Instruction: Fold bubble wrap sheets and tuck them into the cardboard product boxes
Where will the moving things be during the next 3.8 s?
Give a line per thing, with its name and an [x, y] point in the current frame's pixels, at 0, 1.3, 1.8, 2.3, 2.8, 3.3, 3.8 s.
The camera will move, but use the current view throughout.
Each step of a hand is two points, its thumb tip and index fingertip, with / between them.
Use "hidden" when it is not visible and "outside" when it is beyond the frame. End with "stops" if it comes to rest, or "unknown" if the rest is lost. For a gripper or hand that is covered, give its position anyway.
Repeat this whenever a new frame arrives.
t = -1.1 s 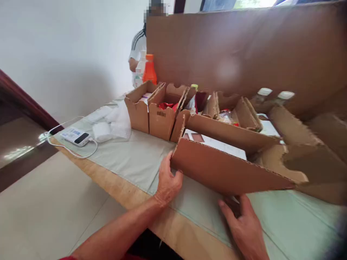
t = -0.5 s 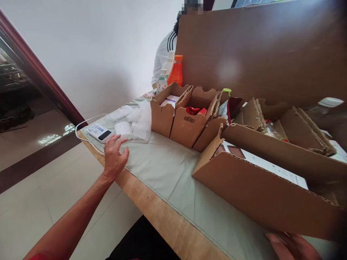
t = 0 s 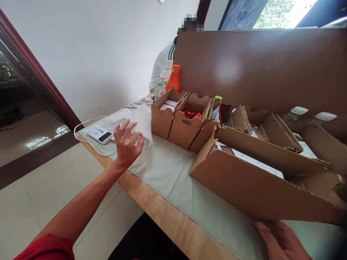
long bubble wrap sheet: [141, 124] [186, 185] [186, 185] [186, 185] [184, 185] [125, 146] [147, 109]
small bubble wrap sheet: hidden hidden [131, 118] [129, 118] [137, 148] [135, 135] [144, 120]
left hand: [140, 135]/[142, 136] [140, 154]/[144, 151] [128, 119]/[129, 111] [118, 120]/[120, 110] [141, 165]/[140, 166] [121, 128]/[118, 126] [153, 102]/[149, 91]

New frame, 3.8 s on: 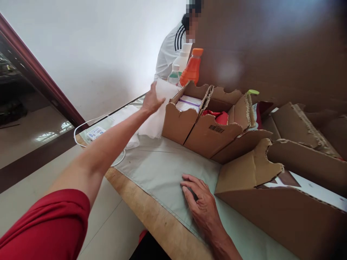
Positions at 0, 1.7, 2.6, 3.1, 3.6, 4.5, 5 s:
long bubble wrap sheet: [157, 108] [153, 128] stops
bubble wrap strip: hidden [119, 177] outside outside outside outside outside
left hand: [164, 99]/[159, 85] [134, 134]/[121, 139] [242, 214]/[230, 181] [229, 242]/[250, 222] [206, 258]/[214, 237] [205, 258]/outside outside
right hand: [185, 186]/[179, 185] [188, 201]/[192, 174] outside outside outside outside outside

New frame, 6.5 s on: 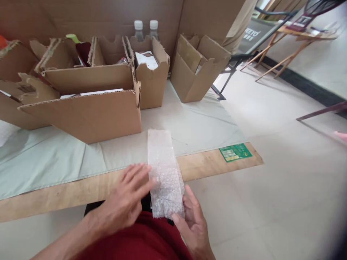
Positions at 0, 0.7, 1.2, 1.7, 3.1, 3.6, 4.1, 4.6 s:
bubble wrap strip: [164, 173] [160, 154] [162, 154] [162, 150] [157, 172] [131, 130] [130, 83] [127, 85]
left hand: [136, 191]/[157, 178] [155, 169]/[158, 154] [150, 178]/[158, 172] [151, 161]/[154, 153] [153, 181]/[145, 150] [101, 172]/[107, 149] [104, 169]/[108, 159] [105, 168]/[110, 160]
right hand: [176, 211]/[182, 186] [169, 187]/[162, 175] [168, 170]/[161, 171] [169, 167]/[162, 165] [154, 172]/[151, 168] [140, 115]/[131, 98] [131, 73]/[131, 77] [128, 83]/[129, 89]

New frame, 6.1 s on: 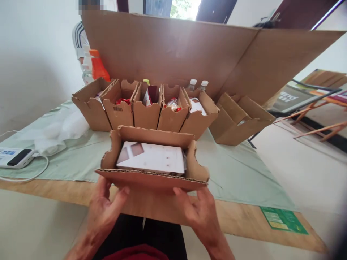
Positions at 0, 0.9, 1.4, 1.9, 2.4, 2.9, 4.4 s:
open cardboard box with white product: [152, 168] [237, 174] [257, 160] [243, 141] [232, 126] [224, 120] [224, 120]
open cardboard box with white product: [200, 112] [200, 112] [200, 112] [200, 112] [200, 112] [200, 112] [201, 155]
left hand: [129, 184]/[123, 167] [192, 172]/[186, 157] [187, 184]/[192, 173] [188, 186]/[195, 179] [188, 186]/[194, 182] [189, 187]/[195, 182] [167, 169]/[162, 155]
right hand: [181, 189]/[181, 180] [242, 202]/[243, 189] [239, 178]/[288, 184] unknown

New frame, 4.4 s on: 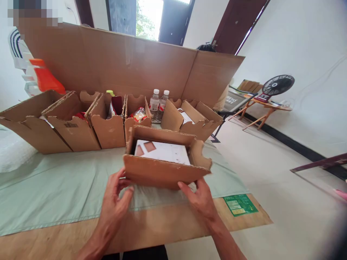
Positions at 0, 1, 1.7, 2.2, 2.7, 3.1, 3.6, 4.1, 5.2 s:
open cardboard box with white product: [164, 159] [141, 141] stops
bubble wrap strip: hidden outside outside [83, 218] [137, 188] [149, 191] [148, 195] [135, 196] [137, 200]
left hand: [132, 182]/[127, 166] [97, 177]/[96, 161] outside [77, 188]/[88, 185] [98, 185]/[101, 183] [125, 203]/[121, 183] [105, 191]/[101, 199] [86, 194]/[87, 179] [84, 202]/[83, 204]
right hand: [180, 179]/[183, 171] [161, 164]/[164, 166] [159, 164]/[163, 166] [149, 192]/[152, 171] [156, 179]/[152, 178] [160, 192]/[160, 184] [176, 194]/[176, 192] [182, 189]/[186, 177] [172, 191]/[173, 190]

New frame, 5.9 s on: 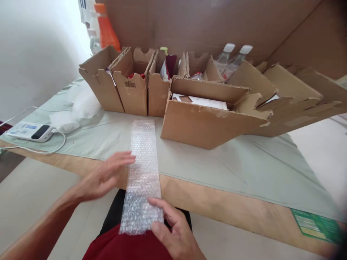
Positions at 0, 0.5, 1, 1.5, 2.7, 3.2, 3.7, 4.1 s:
bubble wrap strip: [143, 177] [141, 150] [139, 148] [141, 154] [147, 165] [149, 201] [302, 125] [260, 103]
left hand: [119, 173]/[136, 159] [132, 165]/[132, 146] [132, 170]/[130, 152] [133, 169]/[136, 159] [127, 181]/[132, 172] [138, 197]/[141, 178] [149, 168]/[150, 155] [149, 169]/[153, 161]
right hand: [152, 220]/[149, 198] [160, 185]/[154, 172] [152, 173]/[145, 170] [152, 177]/[147, 170] [157, 164]/[156, 163] [165, 203]/[166, 198] [310, 135]/[299, 126] [268, 81]/[279, 97]

